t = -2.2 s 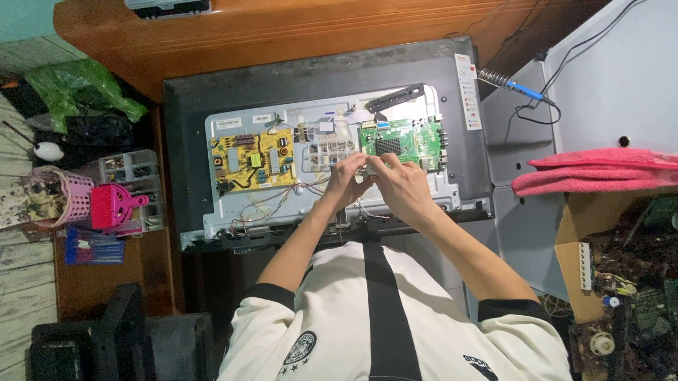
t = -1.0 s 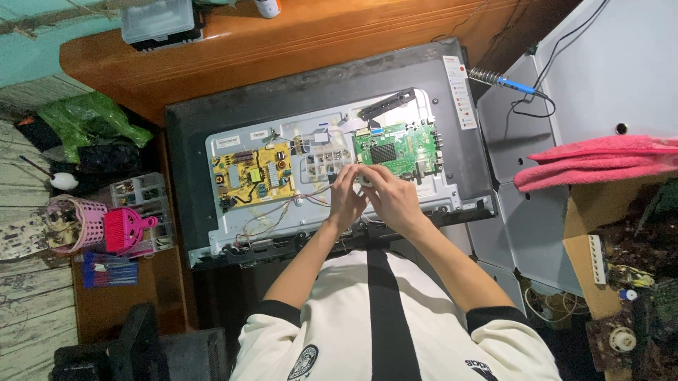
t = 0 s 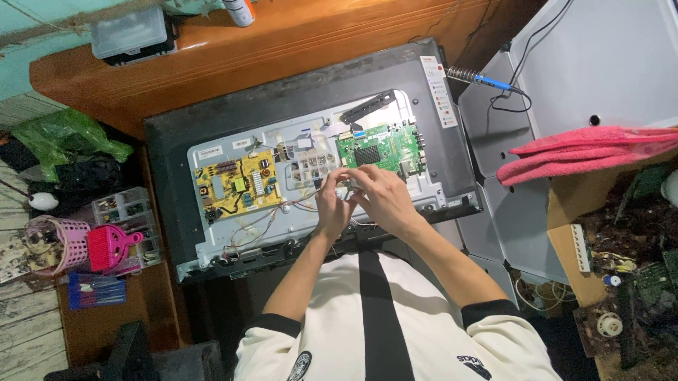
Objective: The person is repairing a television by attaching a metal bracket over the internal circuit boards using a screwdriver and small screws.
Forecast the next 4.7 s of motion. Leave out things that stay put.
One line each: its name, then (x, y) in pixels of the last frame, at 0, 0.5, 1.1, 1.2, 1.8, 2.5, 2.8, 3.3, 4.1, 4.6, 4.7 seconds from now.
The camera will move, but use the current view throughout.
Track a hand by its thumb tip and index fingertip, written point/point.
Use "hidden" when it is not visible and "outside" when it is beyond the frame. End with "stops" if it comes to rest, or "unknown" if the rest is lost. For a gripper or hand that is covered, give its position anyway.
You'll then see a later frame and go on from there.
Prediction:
right hand: (356, 194)/(347, 174) (355, 190)/(351, 175) (352, 196)/(347, 177) (355, 193)/(344, 182) (351, 196)/(350, 178) (351, 189)/(346, 172) (353, 188)/(342, 173) (358, 184)/(348, 165) (357, 189)/(353, 175) (358, 186)/(363, 181) (357, 186)/(359, 181)

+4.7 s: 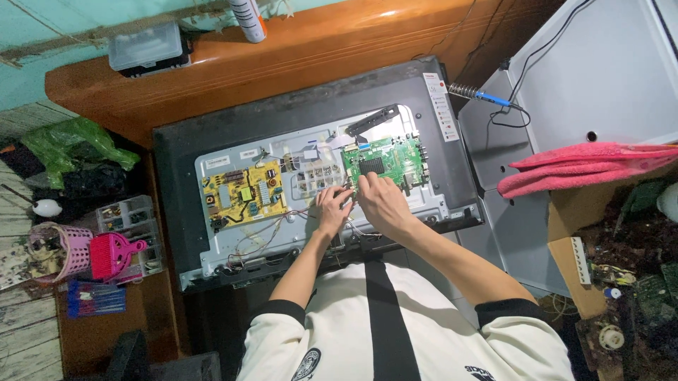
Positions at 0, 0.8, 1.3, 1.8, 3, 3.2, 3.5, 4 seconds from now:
right hand: (363, 197)/(364, 191) (365, 208)/(356, 200) (361, 202)/(362, 196) (363, 200)/(369, 192) (357, 201)/(362, 195) (355, 205)/(352, 198) (360, 198)/(357, 190) (356, 198)/(364, 192)

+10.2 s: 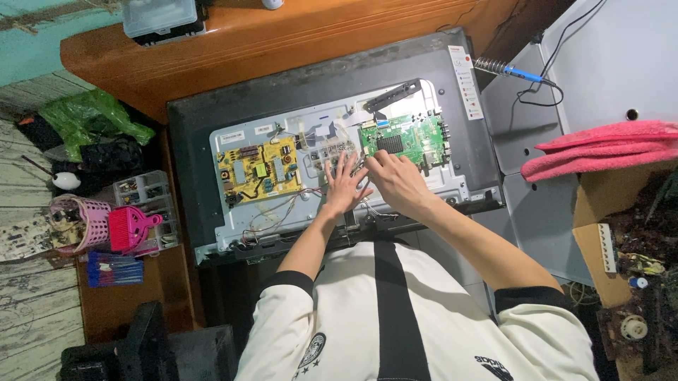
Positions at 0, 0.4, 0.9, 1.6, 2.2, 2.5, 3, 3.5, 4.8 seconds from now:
right hand: (376, 179)/(374, 170) (377, 175)/(374, 162) (377, 174)/(375, 164) (375, 178)/(382, 164) (370, 187)/(376, 173) (373, 178)/(383, 166) (374, 180)/(382, 167) (381, 182)/(377, 166) (375, 171)/(386, 160)

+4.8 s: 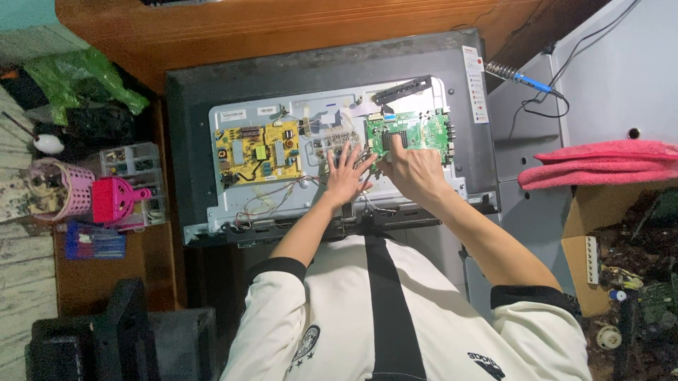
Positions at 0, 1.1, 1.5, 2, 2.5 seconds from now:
small round magnifying loupe: (390, 157) (381, 149) (384, 143) stops
left hand: (371, 185)/(376, 156) (372, 185)/(374, 157) (370, 188)/(374, 157) (368, 187)/(374, 156) (368, 196)/(372, 173)
right hand: (382, 164)/(395, 154) (380, 169)/(378, 151) (386, 170)/(376, 143) (377, 163)/(386, 146) (377, 161)/(389, 151)

